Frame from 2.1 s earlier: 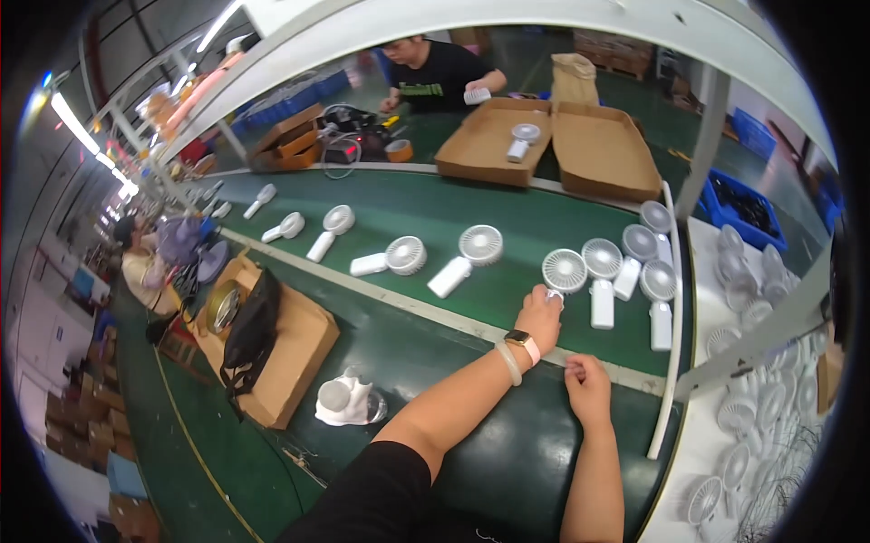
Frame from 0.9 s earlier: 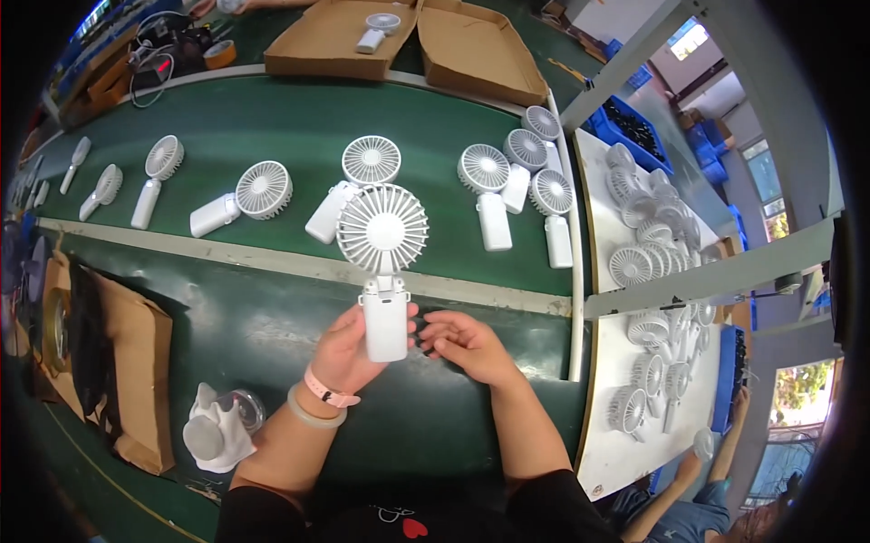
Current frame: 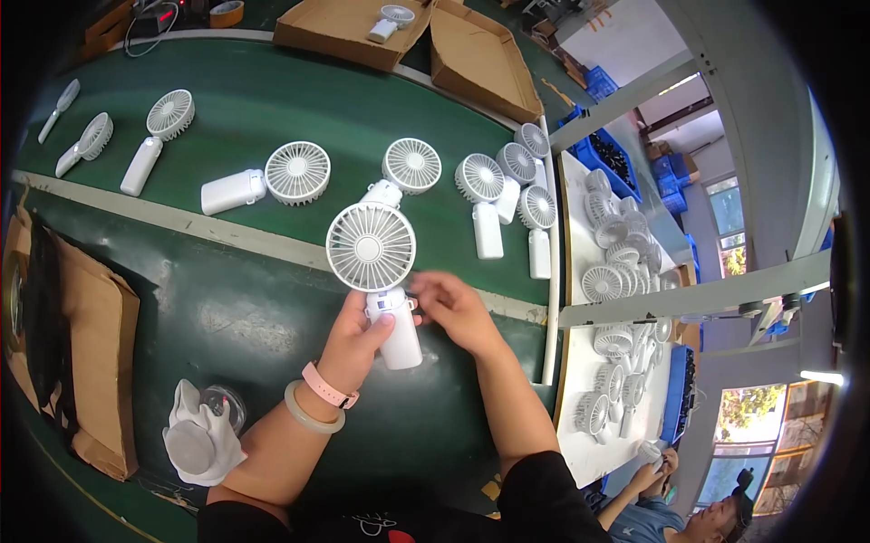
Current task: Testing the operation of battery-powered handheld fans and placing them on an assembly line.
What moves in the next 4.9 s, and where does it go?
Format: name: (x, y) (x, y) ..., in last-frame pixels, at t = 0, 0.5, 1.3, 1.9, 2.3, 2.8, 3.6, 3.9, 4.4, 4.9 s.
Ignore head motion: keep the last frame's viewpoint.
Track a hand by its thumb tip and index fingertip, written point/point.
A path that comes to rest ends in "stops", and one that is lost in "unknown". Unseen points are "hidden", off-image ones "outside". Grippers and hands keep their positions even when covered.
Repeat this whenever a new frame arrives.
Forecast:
white handheld fan: (381, 278) (367, 272) (352, 268) (352, 270) (348, 267) (343, 264) (330, 260) (338, 263) (341, 263) (346, 266)
white handheld fan: (402, 176) (405, 165) (455, 254) (427, 267) (423, 266) (427, 246) (496, 70) stops
white handheld fan: (273, 179) (273, 179) (273, 179) (273, 179) (273, 179) (273, 179) (427, 173) (416, 172) (497, 260) (495, 268)
left hand: (392, 314)/(391, 284) (384, 310)/(379, 274) (388, 335)/(385, 316) (376, 339)/(380, 296) unknown
right hand: (421, 298)/(413, 277) (395, 217)/(414, 191) (482, 290)/(433, 265) (426, 300)/(419, 275) (429, 298)/(422, 273) (426, 307)/(431, 257) (361, 230)/(374, 209) (404, 228)/(428, 200) (484, 299)/(439, 269) (446, 296)/(432, 273)

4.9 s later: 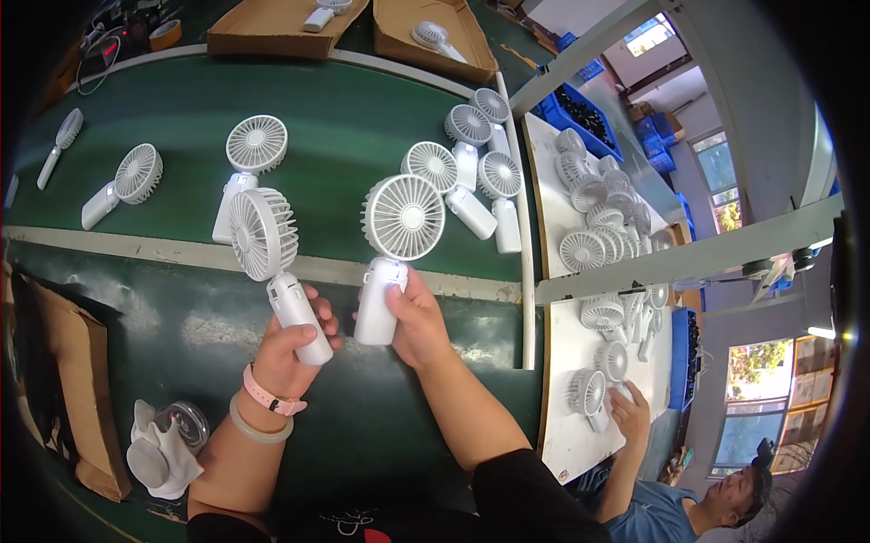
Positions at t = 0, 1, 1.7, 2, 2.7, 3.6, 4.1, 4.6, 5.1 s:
white handheld fan: (277, 269) (280, 273) (283, 270) (260, 273) (261, 274) (446, 300) (418, 383) (266, 283) (273, 283)
white handheld fan: (397, 252) (398, 258) (331, 258) (297, 261) (294, 261) (418, 342) (486, 382) (303, 292) (317, 275)
white handheld fan: (249, 168) (249, 168) (249, 168) (249, 168) (377, 241) hidden hidden (440, 349) (405, 265)
left hand: (311, 332)/(311, 293) (311, 338)/(312, 290) (288, 327)/(328, 278) (284, 342)/(323, 288) (291, 344)/(312, 276) (429, 391)/(422, 315) (410, 429)/(401, 376) (306, 346)/(299, 275) (297, 348)/(305, 282)
right hand: (390, 286)/(378, 263) (373, 300)/(372, 267) (354, 319)/(348, 280) (338, 272)/(337, 238) (423, 272)/(378, 266) (330, 421)/(317, 390) (331, 428)/(330, 383) (441, 361)/(420, 346) (394, 304)/(386, 274)

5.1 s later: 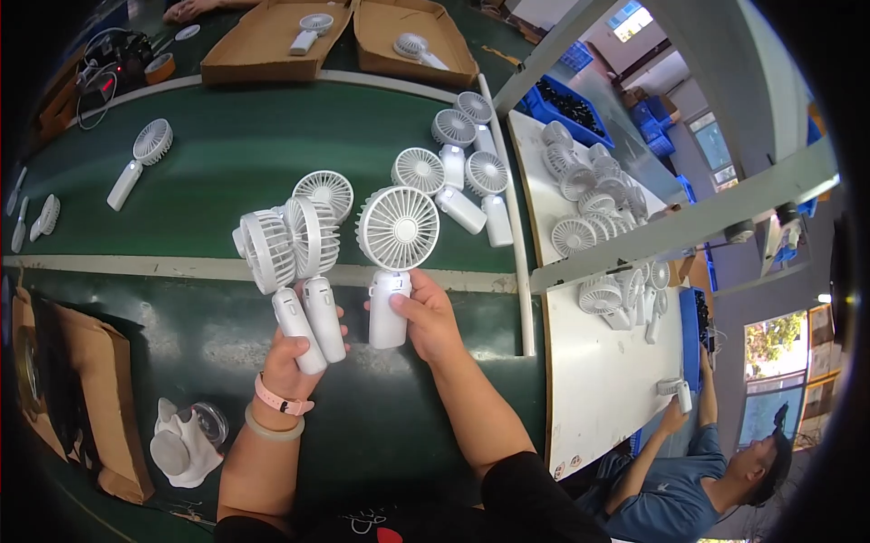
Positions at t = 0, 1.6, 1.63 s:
white handheld fan: (280, 285) (322, 320) (366, 328)
white handheld fan: (315, 271) (363, 272) (377, 273)
white handheld fan: (396, 259) (361, 231) (366, 231)
left hand: (304, 341)/(310, 283) (371, 371)/(350, 309) (377, 374)/(360, 311)
right hand: (391, 298)/(383, 271) (342, 368)/(353, 284) (351, 369)/(354, 288)

